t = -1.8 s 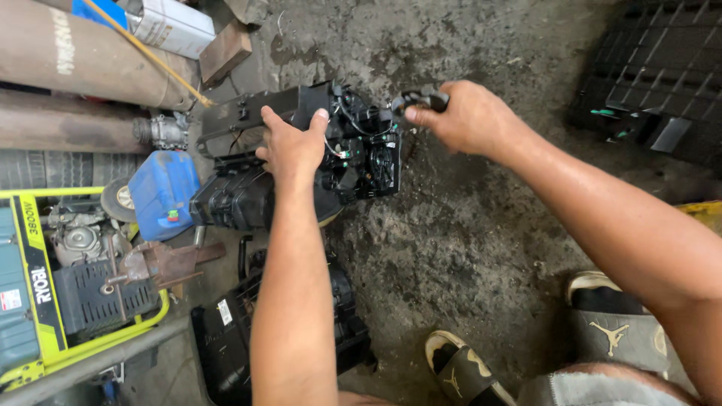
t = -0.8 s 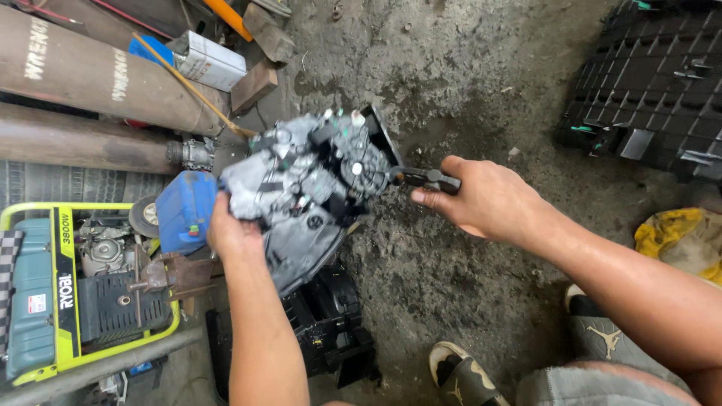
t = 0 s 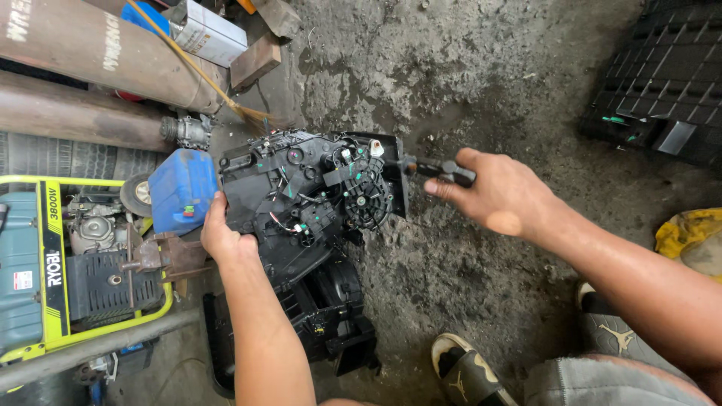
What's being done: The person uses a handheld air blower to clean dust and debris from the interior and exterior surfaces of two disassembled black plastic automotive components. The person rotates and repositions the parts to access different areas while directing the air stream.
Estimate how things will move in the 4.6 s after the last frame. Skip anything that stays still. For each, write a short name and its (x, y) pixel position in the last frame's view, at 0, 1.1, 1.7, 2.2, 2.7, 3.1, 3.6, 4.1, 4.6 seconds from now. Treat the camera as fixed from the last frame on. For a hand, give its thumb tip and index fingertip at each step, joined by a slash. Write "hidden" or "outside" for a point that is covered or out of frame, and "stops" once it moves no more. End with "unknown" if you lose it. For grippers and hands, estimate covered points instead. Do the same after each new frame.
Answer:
air blow gun with hose: (442, 170) (469, 167) (455, 154) (448, 192) (417, 205) (435, 172) (452, 166) (467, 181) (485, 189)
black HVAC housing with wiring and actuators: (310, 197) (325, 184) (331, 182) (330, 187) (334, 193) (335, 194) (333, 196) stops
left hand: (219, 194)/(221, 192) (243, 167)/(245, 166) (248, 165)/(250, 165) (253, 169)/(255, 168) (271, 181)/(273, 179) (272, 184)/(275, 182) (267, 194)/(270, 192) (257, 204)/(260, 201) (256, 204)/(259, 201)
right hand: (427, 190)/(469, 189) (454, 191)/(491, 188) (436, 175)/(475, 178) (428, 212)/(473, 206) (405, 229)/(442, 215) (418, 195)/(464, 194) (437, 187)/(477, 186) (452, 198)/(492, 198) (466, 205)/(505, 215)

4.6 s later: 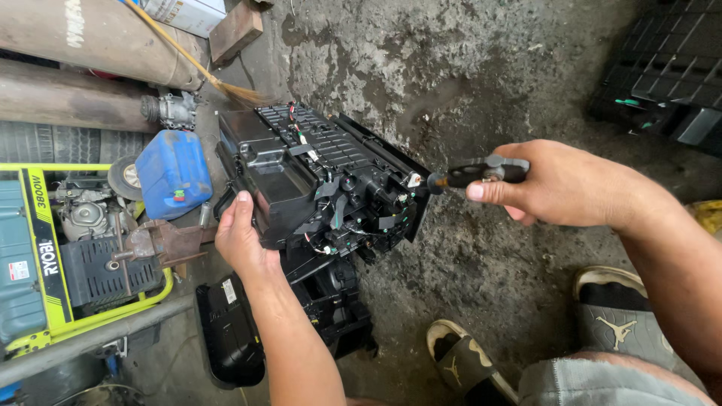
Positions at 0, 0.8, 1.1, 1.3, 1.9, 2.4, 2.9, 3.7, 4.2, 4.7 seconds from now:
air blow gun with hose: (483, 174) (481, 178) (479, 179) (483, 177) (487, 178) (469, 203) (445, 204) (435, 187) (410, 208) (403, 200)
black HVAC housing with wiring and actuators: (319, 180) (319, 180) (319, 180) (318, 181) (320, 182) (323, 182) (309, 177) (284, 159) (285, 155) (289, 161)
left hand: (242, 196)/(245, 192) (243, 195)/(247, 192) (244, 196)/(249, 192) (244, 195)/(249, 193) (245, 195)/(249, 193) (245, 196)/(250, 192) (215, 163)/(218, 161) (182, 131)/(192, 126) (183, 131)/(190, 128) (187, 134)/(193, 131)
right hand: (461, 193)/(505, 200) (462, 200)/(505, 212) (463, 202)/(506, 213) (466, 199)/(505, 206) (473, 200)/(513, 205) (460, 230)/(486, 186) (436, 224)/(474, 211) (425, 205)/(461, 192) (404, 233)/(439, 225) (394, 224)/(433, 212)

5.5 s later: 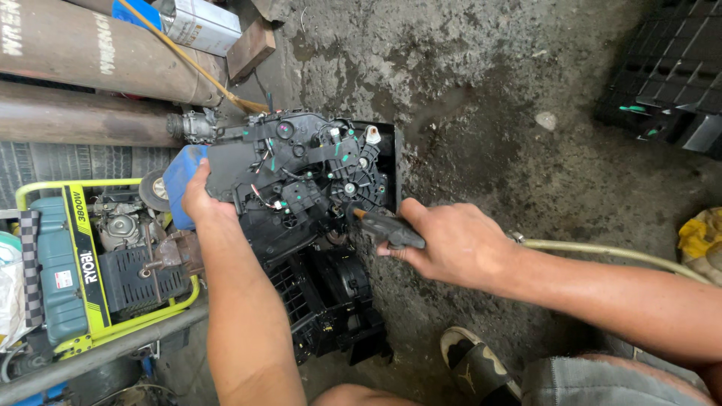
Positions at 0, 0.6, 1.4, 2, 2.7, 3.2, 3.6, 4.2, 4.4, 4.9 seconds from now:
air blow gun with hose: (389, 227) (381, 254) (418, 187) (480, 172) (516, 206) outside outside outside outside (355, 121)
black HVAC housing with wiring and actuators: (296, 178) (301, 181) (285, 185) (322, 160) outside outside outside outside stops
black blower housing with intake grille: (316, 302) (316, 302) (316, 302) (316, 302) (316, 302) (316, 302) (316, 302) (309, 228) (281, 277) (355, 211)
left hand: (204, 160)/(209, 158) (206, 163)/(209, 161) (195, 174)/(207, 169) (245, 124)/(241, 121) outside unknown
right hand: (384, 255)/(413, 229) (382, 278)/(403, 249) (409, 208)/(446, 197) (467, 191)/(503, 182) (506, 223)/(543, 221) (679, 194)/(707, 184) outside outside outside (360, 152)/(434, 174)

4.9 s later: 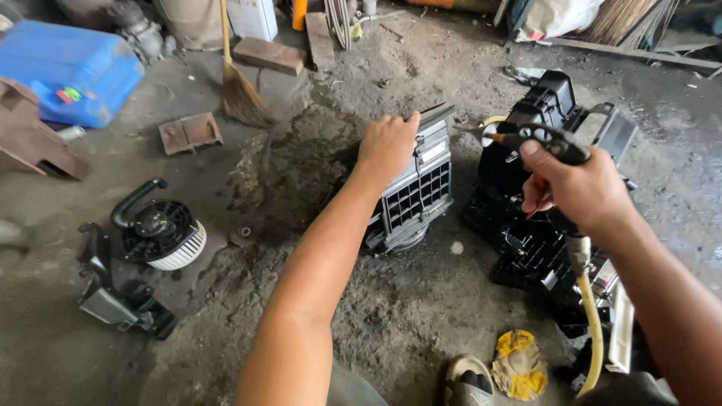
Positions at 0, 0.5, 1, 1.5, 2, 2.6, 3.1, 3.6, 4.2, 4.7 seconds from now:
air blow gun with hose: (539, 140) (516, 155) (535, 148) (523, 163) (550, 159) (548, 184) (515, 203) (530, 183) (482, 187) (491, 176)
black blower housing with intake grille: (408, 186) (424, 178) (422, 176) (431, 175) (434, 178) (438, 171) (433, 170) (423, 182) (414, 181) (399, 169)
left hand: (410, 139)/(414, 121) (414, 137)/(419, 106) (403, 142)/(399, 122) (409, 143)/(403, 125) (405, 153)/(398, 132) (411, 137)/(397, 124) (407, 130)/(391, 117) (404, 128)/(374, 134) (401, 131)/(379, 129) (374, 116)/(359, 122)
right hand: (523, 151)/(531, 180) (500, 164)/(504, 182) (518, 155)/(527, 179) (506, 170)/(515, 192) (531, 163)/(541, 190) (530, 191)/(544, 213) (502, 210)/(519, 231) (511, 190)/(529, 213) (466, 198)/(483, 215) (473, 190)/(494, 210)

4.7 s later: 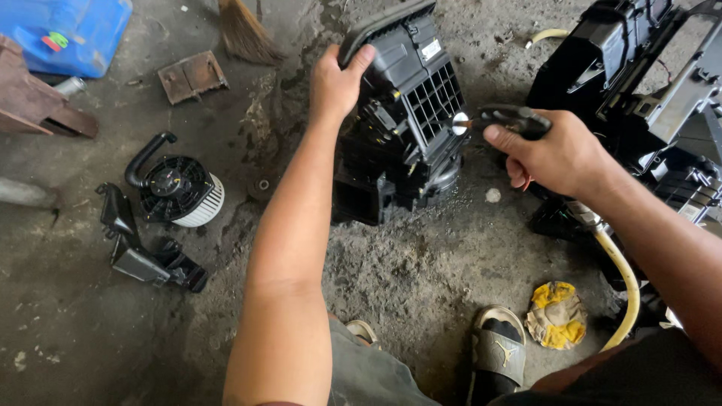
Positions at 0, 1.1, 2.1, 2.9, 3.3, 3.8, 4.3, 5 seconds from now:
air blow gun with hose: (510, 120) (517, 128) (510, 136) (510, 138) (510, 143) (521, 144) (506, 150) (496, 163)
black blower housing with intake grille: (400, 113) (397, 118) (381, 113) (378, 111) stops
left hand: (372, 47)/(355, 55) (347, 56)/(333, 60) (313, 55)/(302, 57) (306, 56)/(296, 61) (303, 55)/(293, 61) (301, 55)/(289, 62) (298, 56)/(287, 66) (300, 56)/(286, 67)
right hand: (487, 137)/(510, 160) (494, 139)/(511, 160) (491, 144)/(508, 168) (491, 146)/(506, 173) (493, 151)/(511, 180) (500, 152)/(520, 185) (486, 157)/(510, 191) (480, 172)/(492, 193)

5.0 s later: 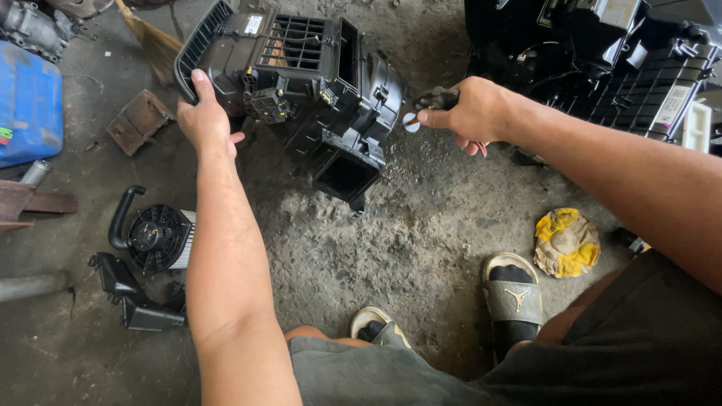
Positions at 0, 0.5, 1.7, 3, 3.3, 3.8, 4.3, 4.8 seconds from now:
air blow gun with hose: (437, 101) (417, 111) (395, 80) (369, 80) (368, 76) (358, 82) (373, 81) (402, 44)
black blower housing with intake grille: (307, 88) (311, 91) (311, 88) (292, 92) (289, 92) (285, 84) (305, 74) (322, 71)
left hand: (197, 71)/(197, 85) (204, 66)/(205, 80) (226, 56)/(226, 74) (204, 64)/(203, 67) (202, 68)/(204, 74) (197, 88)/(192, 90) (231, 79)/(185, 83) (248, 83)/(177, 59)
right hand: (421, 119)/(445, 134) (403, 131)/(436, 146) (376, 101)/(406, 109) (353, 94)/(365, 102) (347, 95)/(367, 104) (338, 103)/(367, 109) (357, 98)/(383, 105) (388, 59)/(412, 74)

